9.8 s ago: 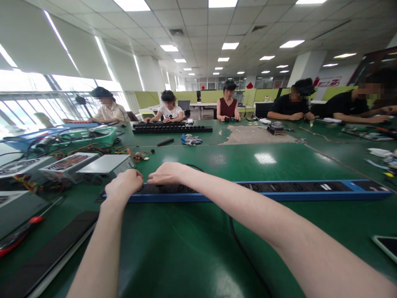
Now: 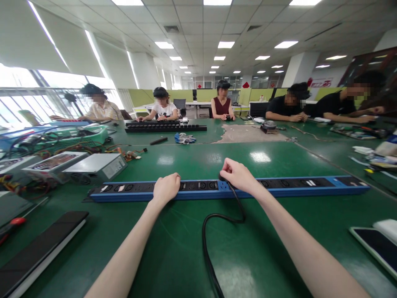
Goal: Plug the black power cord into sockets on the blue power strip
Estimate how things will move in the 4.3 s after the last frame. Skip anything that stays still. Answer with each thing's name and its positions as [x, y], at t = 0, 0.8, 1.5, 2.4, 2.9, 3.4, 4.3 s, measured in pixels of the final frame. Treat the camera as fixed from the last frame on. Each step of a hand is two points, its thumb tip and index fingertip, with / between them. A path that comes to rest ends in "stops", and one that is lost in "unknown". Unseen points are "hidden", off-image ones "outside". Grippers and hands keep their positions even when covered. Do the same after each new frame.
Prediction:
black power cord: [207, 219] [209, 218] [221, 214] [242, 213] [242, 214] [244, 214] [269, 218]
left hand: [179, 177]/[180, 180] [204, 180]/[208, 176] [214, 186]/[217, 178] [217, 188]/[220, 177] stops
right hand: [223, 172]/[226, 173] [224, 181]/[224, 179] [247, 163]/[249, 164] [261, 178]/[263, 179] [258, 180]/[260, 180] [262, 177]/[264, 178] [286, 170]/[284, 171]

